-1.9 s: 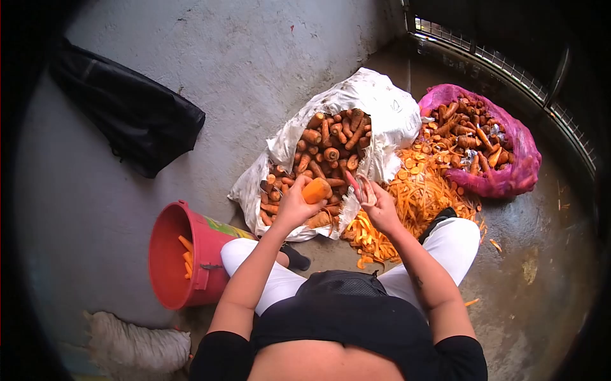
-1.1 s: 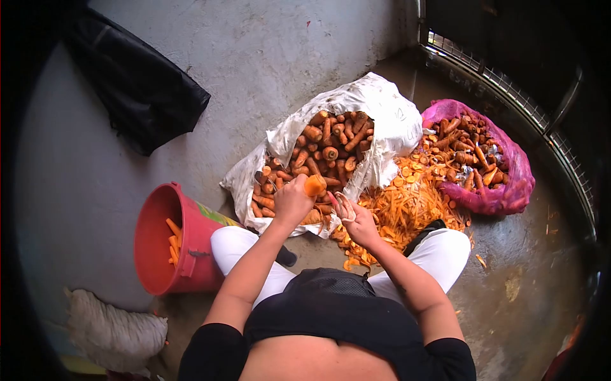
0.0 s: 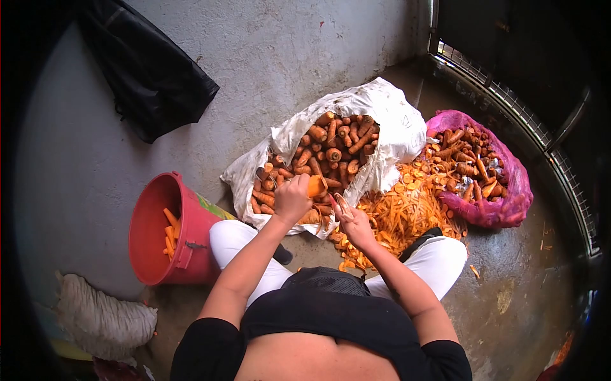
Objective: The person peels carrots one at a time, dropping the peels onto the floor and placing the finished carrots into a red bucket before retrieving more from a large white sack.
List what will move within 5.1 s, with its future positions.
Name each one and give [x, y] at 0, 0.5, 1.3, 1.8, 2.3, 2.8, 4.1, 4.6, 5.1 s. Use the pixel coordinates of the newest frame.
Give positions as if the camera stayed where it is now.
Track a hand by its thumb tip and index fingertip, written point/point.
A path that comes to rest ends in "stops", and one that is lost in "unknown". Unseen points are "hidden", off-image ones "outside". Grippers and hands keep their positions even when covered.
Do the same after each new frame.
thick peeled carrot: [314, 186] [315, 186] [316, 191] [324, 190] [320, 201] [314, 194] [179, 227] stops
red-handled knife: [331, 198] [332, 197] [336, 201] [360, 200] [377, 189] [376, 189] [363, 196] [344, 221] [330, 183]
white loop peeler: [344, 211] [344, 208] [346, 210] [366, 203] [390, 184] [389, 182] [369, 190] [344, 220] [329, 183]
left hand: [305, 191]/[305, 183] [310, 194]/[309, 184] [321, 204]/[318, 196] [328, 210]/[332, 202] [316, 180]/[333, 191] [325, 206]/[316, 190] [219, 174]/[206, 166] [279, 185]/[275, 178] [272, 175]/[271, 167]
right hand: [337, 211]/[337, 216] [336, 204]/[340, 221] [336, 206]/[341, 221] [360, 198]/[356, 206] [384, 183]/[375, 194] [383, 180]/[373, 190] [359, 190]/[366, 189] [342, 228]/[351, 226] [329, 188]/[336, 186]

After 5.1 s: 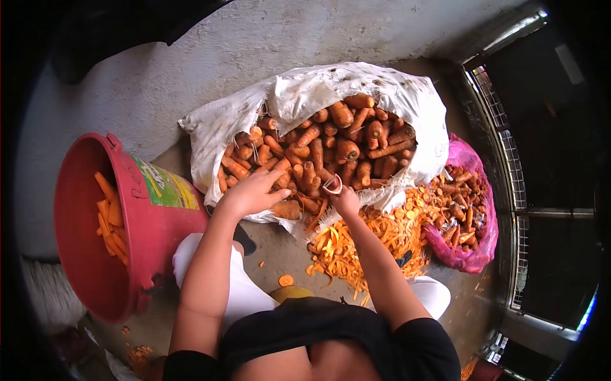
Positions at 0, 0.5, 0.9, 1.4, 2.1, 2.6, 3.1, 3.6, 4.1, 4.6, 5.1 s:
long tapered carrot: hidden hidden hidden [327, 220] [324, 268] [305, 235] [309, 237] [309, 240] [307, 240] [304, 247] [285, 226]
red-handled knife: [333, 186] [329, 183] [326, 182] [353, 242] [355, 254] [340, 262] [334, 258] [332, 256] [333, 252] [349, 265] [356, 256]
white loop peeler: [332, 185] [327, 182] [324, 181] [355, 225] [361, 259] [349, 277] [342, 272] [341, 270] [342, 266] [351, 266] [355, 257]
left hand: [287, 192]/[281, 168] [292, 196]/[286, 174] [294, 197]/[287, 175] [291, 218]/[287, 187] [319, 291]/[318, 279] [299, 245]/[292, 230] [286, 241]/[293, 230] [289, 244]/[290, 238] [295, 249]/[294, 238] [309, 267]/[304, 257] [282, 207]/[299, 218]
right hand: [331, 193]/[338, 191] [332, 190]/[338, 182] [330, 190]/[335, 186] [343, 237]/[342, 239] [337, 274]/[339, 263] [339, 273]/[327, 273] [331, 270]/[326, 273] [329, 271]/[330, 276] [330, 265]/[330, 274] [345, 266]/[348, 272] [349, 268]/[355, 267]

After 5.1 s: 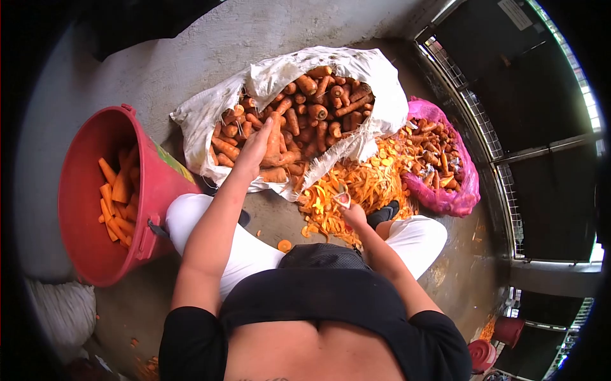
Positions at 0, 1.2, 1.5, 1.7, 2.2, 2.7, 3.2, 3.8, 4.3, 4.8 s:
long tapered carrot: [273, 136] [294, 166] [300, 188] [305, 186] [303, 181] [307, 183] [311, 189] [314, 198] [316, 192] [311, 190]
red-handled knife: [343, 198] [366, 198] stops
white loop peeler: [342, 199] [349, 170] [329, 190] [324, 193] [313, 196] [319, 199] [318, 203] [330, 171] [339, 191] [321, 202]
left hand: [270, 116]/[283, 132] [285, 147]/[301, 153] [293, 173]/[307, 176] [300, 170]/[315, 176] [298, 167]/[309, 170] [301, 170]/[311, 174] [306, 177]/[316, 183] [311, 179]/[323, 188] [317, 173]/[327, 181] [309, 177]/[319, 182]
right hand: [338, 208]/[345, 210] [361, 166]/[351, 171] [334, 165]/[338, 181] [327, 166]/[336, 178] [314, 168]/[326, 178] [321, 170]/[334, 182] [322, 176]/[336, 190] [339, 150]/[347, 163] [350, 169]/[349, 184] [328, 178]/[338, 191]

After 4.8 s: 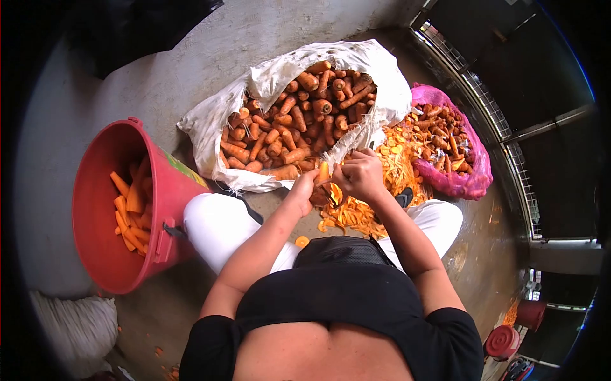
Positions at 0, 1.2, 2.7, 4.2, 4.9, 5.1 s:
white loop peeler: [332, 190] [343, 159] [327, 195] [328, 196] [363, 159] [347, 175]
right hand: [337, 167]/[347, 179] [350, 143]/[356, 153] [331, 171]/[344, 183] [334, 169]/[343, 182] [374, 142]/[376, 160] [358, 157]/[359, 171]

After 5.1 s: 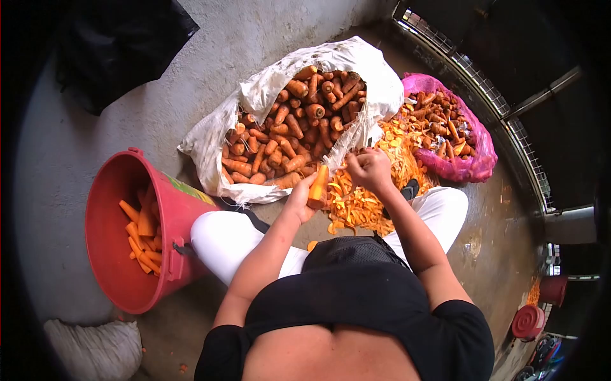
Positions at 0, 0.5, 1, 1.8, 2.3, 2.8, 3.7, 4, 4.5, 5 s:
long tapered carrot: [318, 187] [316, 187] [320, 195] [316, 181] [319, 180] [301, 176] [296, 175] [297, 180] [304, 174] [298, 176]
white loop peeler: [343, 175] [326, 196] [329, 181] [324, 191] [324, 191] [337, 158] [306, 185] [308, 170] [329, 171] [307, 184]
left hand: [313, 170]/[329, 174] [312, 177]/[321, 178] [316, 178]/[331, 179] [309, 171]/[320, 172] [313, 171]/[326, 174] [290, 165]/[305, 163] [288, 165]/[300, 165] [290, 164]/[302, 166] [294, 163]/[311, 159] [291, 164]/[305, 165]
right hand: [350, 156]/[354, 170] [330, 172]/[342, 183] [335, 157]/[342, 172] [326, 169]/[340, 179] [324, 164]/[337, 176] [340, 131]/[344, 146] [300, 156]/[313, 166] [302, 143]/[312, 155] [326, 140]/[335, 155] [306, 156]/[320, 167]

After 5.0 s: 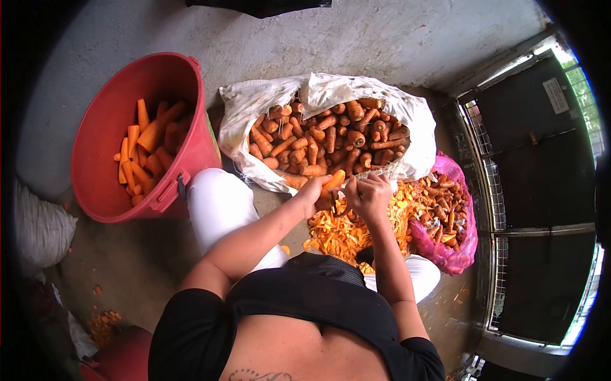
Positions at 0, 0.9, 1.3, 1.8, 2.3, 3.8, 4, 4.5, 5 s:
long tapered carrot: [330, 188] [333, 190] [334, 189] [334, 192] [335, 192] [332, 191] [331, 191] [337, 199] [334, 191]
white loop peeler: [340, 200] [368, 193] [340, 203] [391, 178] [341, 205] [337, 205] [335, 205] [380, 178] [346, 204]
left hand: [331, 174]/[341, 182] [332, 176]/[342, 183] [332, 179]/[342, 186] [336, 173]/[344, 186] [337, 179]/[345, 189] [332, 180]/[340, 187] [331, 182]/[339, 190] [337, 185]/[346, 196] [336, 178]/[345, 187]
right hand: [354, 178]/[358, 193] [382, 178]/[375, 190] [352, 182]/[358, 195] [405, 170]/[401, 184] [355, 185]/[362, 202] [350, 182]/[358, 199] [349, 181]/[356, 198] [393, 165]/[392, 181] [358, 185]/[361, 200]

